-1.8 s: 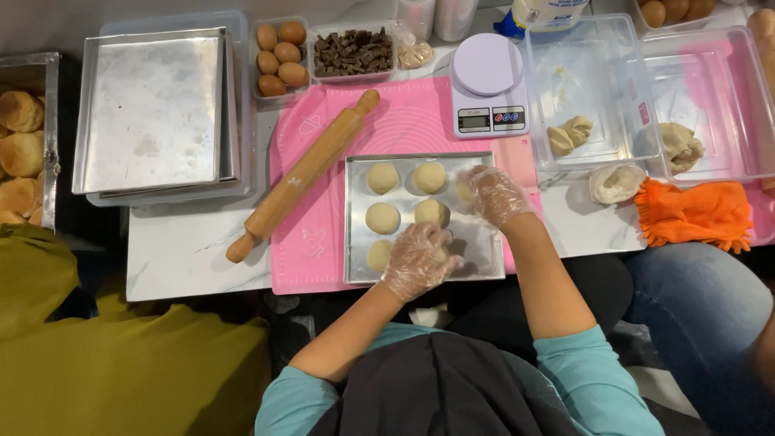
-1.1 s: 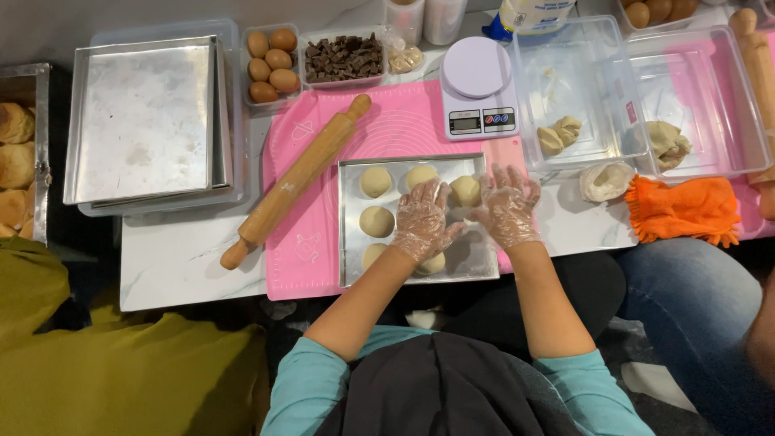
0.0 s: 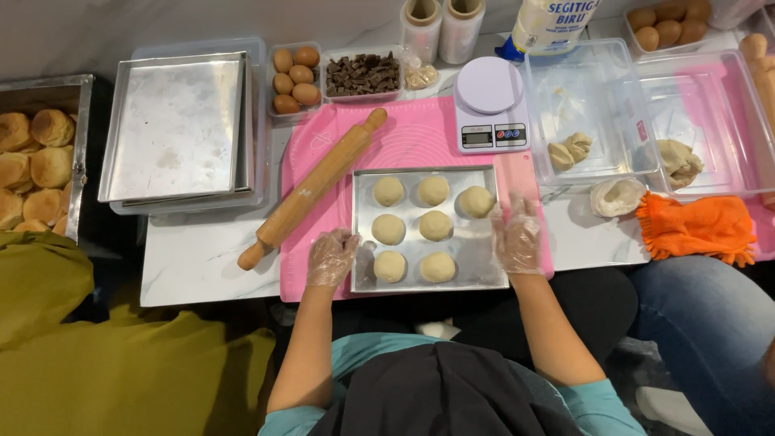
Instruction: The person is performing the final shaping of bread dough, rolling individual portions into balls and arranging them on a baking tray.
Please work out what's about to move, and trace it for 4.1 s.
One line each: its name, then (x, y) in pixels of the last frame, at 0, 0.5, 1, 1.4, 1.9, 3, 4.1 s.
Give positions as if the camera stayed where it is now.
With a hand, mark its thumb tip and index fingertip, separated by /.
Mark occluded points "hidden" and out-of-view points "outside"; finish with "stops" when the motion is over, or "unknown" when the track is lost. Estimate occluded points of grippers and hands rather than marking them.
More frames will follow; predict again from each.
square metal baking tray with dough balls: (429, 229) (436, 226) (445, 206) (426, 205) (377, 176) (180, 146) (188, 148)
left hand: (356, 236)/(353, 234) (364, 230)/(355, 218) (343, 243)/(366, 223) (412, 274)/(406, 246) (359, 254)/(362, 237) (193, 191)/(195, 189) (352, 216)/(352, 205)
right hand: (488, 216)/(504, 185) (505, 224)/(511, 230) (502, 215)/(514, 198) (500, 217)/(509, 198) (508, 214)/(499, 210) (495, 219)/(487, 219) (608, 203)/(608, 182)

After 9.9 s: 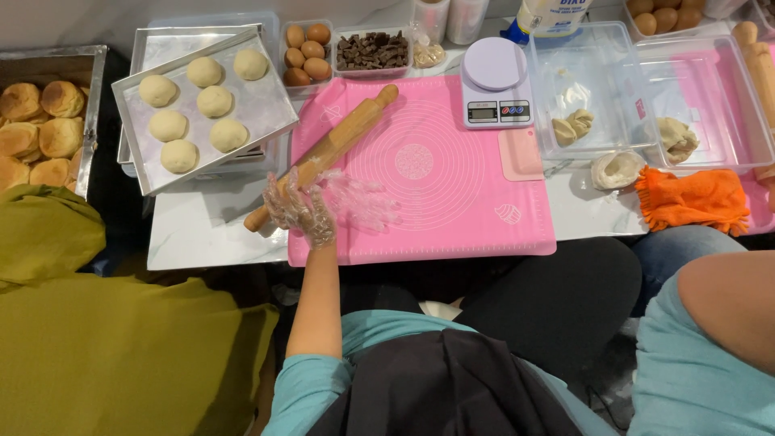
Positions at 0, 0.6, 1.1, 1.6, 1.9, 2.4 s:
left hand: (316, 190)/(298, 173) (312, 182)/(289, 169) (294, 198)/(274, 188) (403, 218)/(405, 210) (441, 237)/(447, 220) (390, 265)/(410, 247)

